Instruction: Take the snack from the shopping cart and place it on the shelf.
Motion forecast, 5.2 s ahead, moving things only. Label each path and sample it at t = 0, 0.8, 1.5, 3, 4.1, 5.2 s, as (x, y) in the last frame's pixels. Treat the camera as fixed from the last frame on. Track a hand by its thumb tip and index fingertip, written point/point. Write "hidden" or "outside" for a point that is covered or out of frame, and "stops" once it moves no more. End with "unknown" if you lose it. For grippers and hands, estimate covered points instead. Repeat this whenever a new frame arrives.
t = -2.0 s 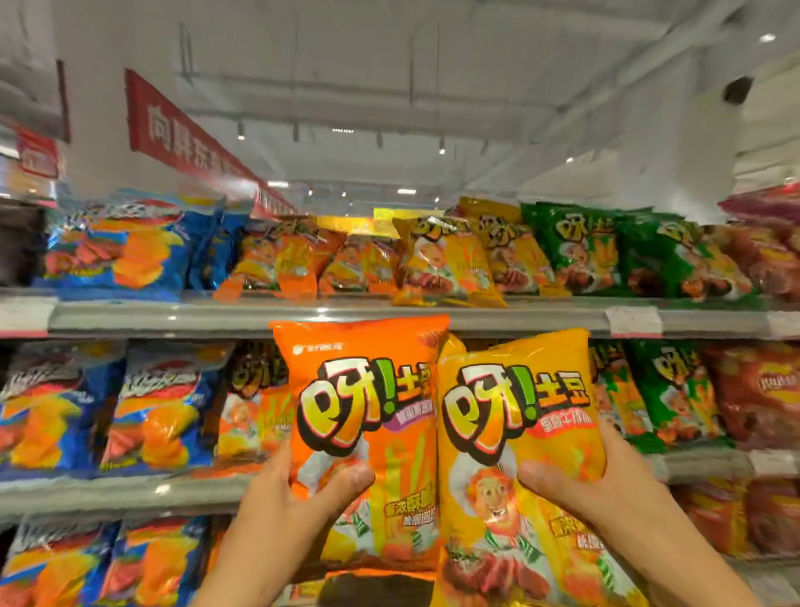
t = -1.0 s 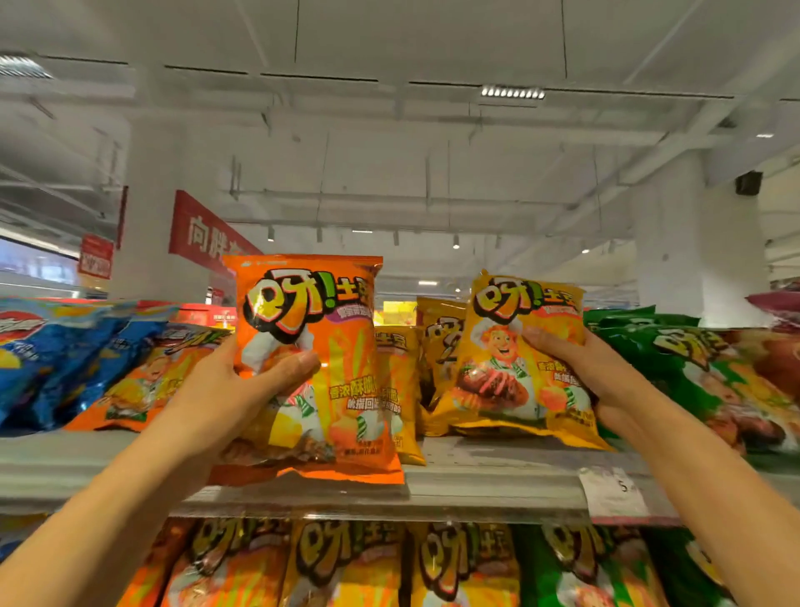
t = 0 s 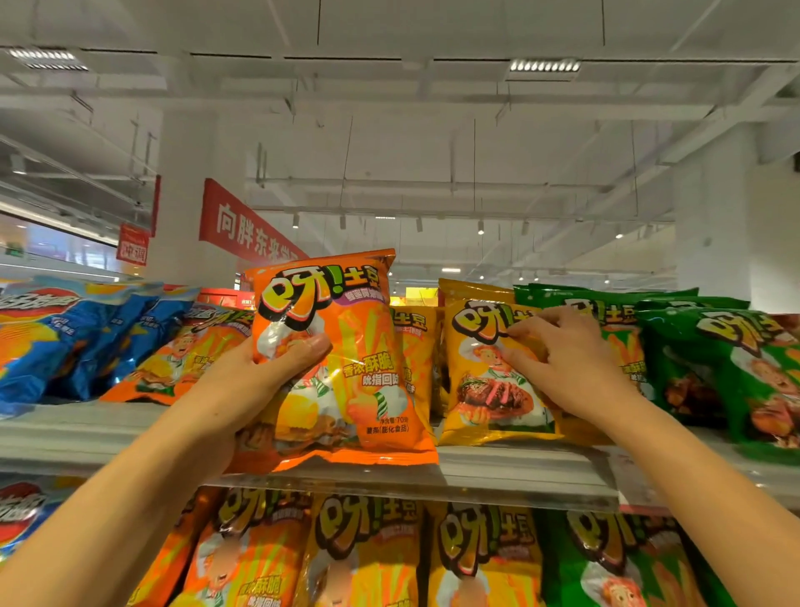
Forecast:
orange potato stick bag: (335, 363) (224, 338) (248, 369) hidden hidden hidden
left hand: (325, 336)/(318, 352) (220, 332)/(229, 329) (243, 384)/(253, 328) outside unknown
right hand: (500, 346)/(506, 328) (253, 412)/(293, 360) (237, 436)/(290, 388) unknown

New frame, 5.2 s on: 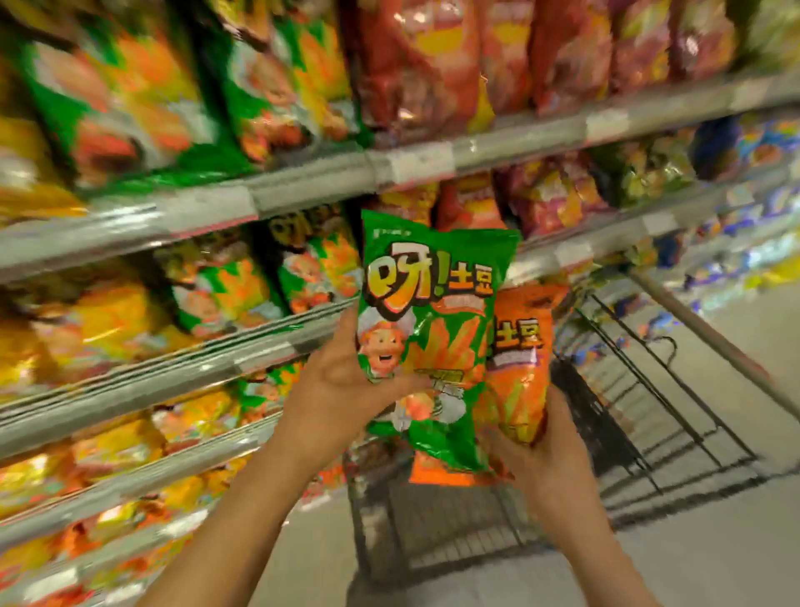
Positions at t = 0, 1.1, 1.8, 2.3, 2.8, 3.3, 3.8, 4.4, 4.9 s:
green potato stick bag: (428, 335) hidden outside outside outside outside stops
orange potato stick bag: (506, 382) hidden outside outside outside hidden hidden hidden hidden

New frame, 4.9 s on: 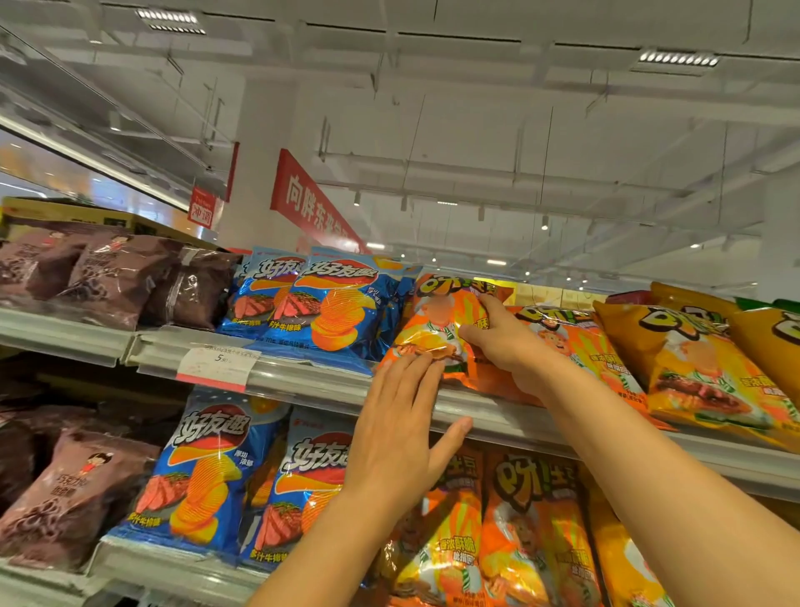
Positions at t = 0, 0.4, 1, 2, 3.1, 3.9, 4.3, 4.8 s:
blue potato chip bag: hidden hidden hidden outside outside outside (460, 402) (286, 214)
left hand: (467, 413)/(439, 360) (464, 413)/(432, 363) (552, 464)/(527, 395) outside outside outside (308, 519)/(286, 416) (225, 388)/(208, 325)
right hand: (461, 325)/(477, 294) (449, 323)/(455, 296) (578, 459)/(574, 406) outside unknown

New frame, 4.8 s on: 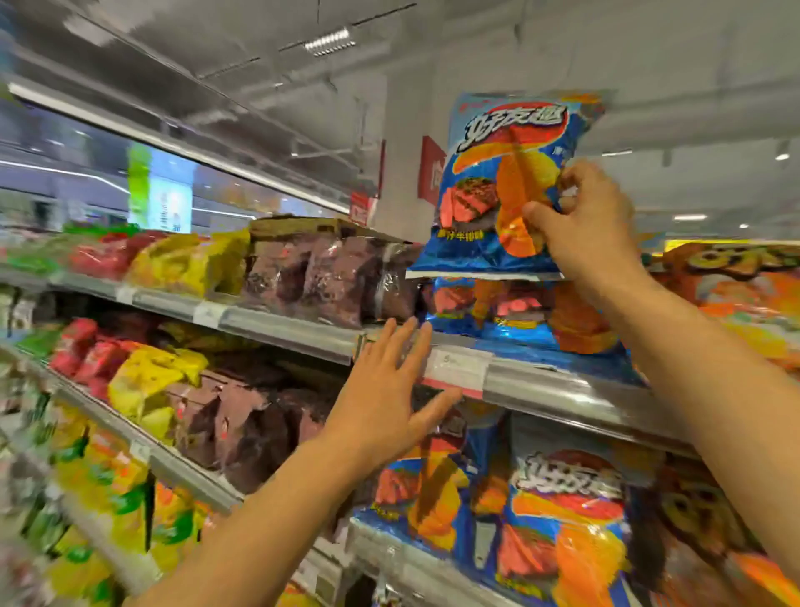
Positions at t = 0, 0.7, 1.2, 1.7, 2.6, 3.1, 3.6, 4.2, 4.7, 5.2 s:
blue potato chip bag: (506, 188) (445, 277) (425, 280) (436, 289) (436, 290) (443, 292) (438, 288) stops
left hand: (457, 393)/(427, 323) (439, 388)/(426, 336) (436, 334)/(443, 282) (457, 362)/(466, 308) (459, 368)/(468, 321) (452, 345)/(448, 340) (443, 337)/(458, 328) (452, 378)/(471, 357) (569, 400)/(571, 352) (587, 415)/(570, 359)
right hand: (526, 203)/(544, 189) (459, 278)/(470, 264) (444, 279)/(497, 253) (459, 237)/(482, 241) (431, 265)/(448, 247) (431, 263)/(449, 247) (438, 264)/(457, 246) (483, 218)/(489, 212) (540, 245)/(548, 233) (542, 247)/(557, 231)

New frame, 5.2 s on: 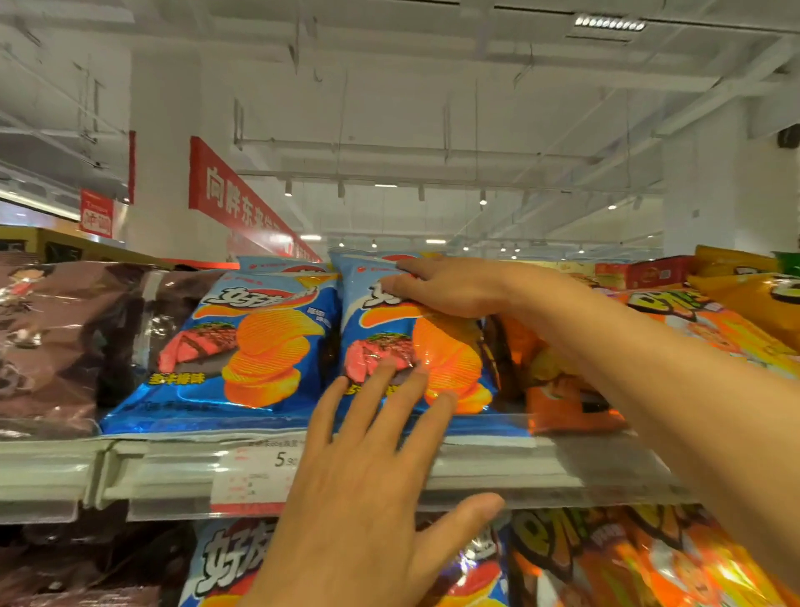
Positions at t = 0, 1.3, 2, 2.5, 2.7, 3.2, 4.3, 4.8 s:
left hand: (486, 492)/(438, 412) outside/(679, 371) outside outside outside outside outside outside
right hand: (382, 275)/(389, 256) outside/(770, 351) outside outside/(756, 299) (783, 334)/(732, 304) outside outside outside

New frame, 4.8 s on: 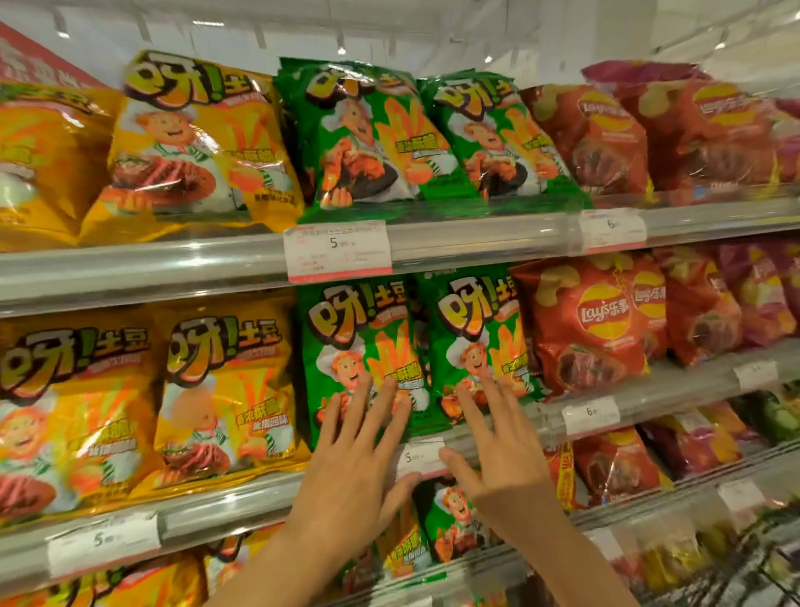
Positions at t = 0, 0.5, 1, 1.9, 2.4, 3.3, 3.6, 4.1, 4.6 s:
left hand: (419, 475)/(399, 404) (310, 505)/(296, 429) (201, 544)/(194, 461) outside outside outside outside outside outside
right hand: (443, 445)/(465, 379) (361, 472)/(366, 414) (186, 375)/(198, 344) outside outside/(9, 448) outside outside outside outside

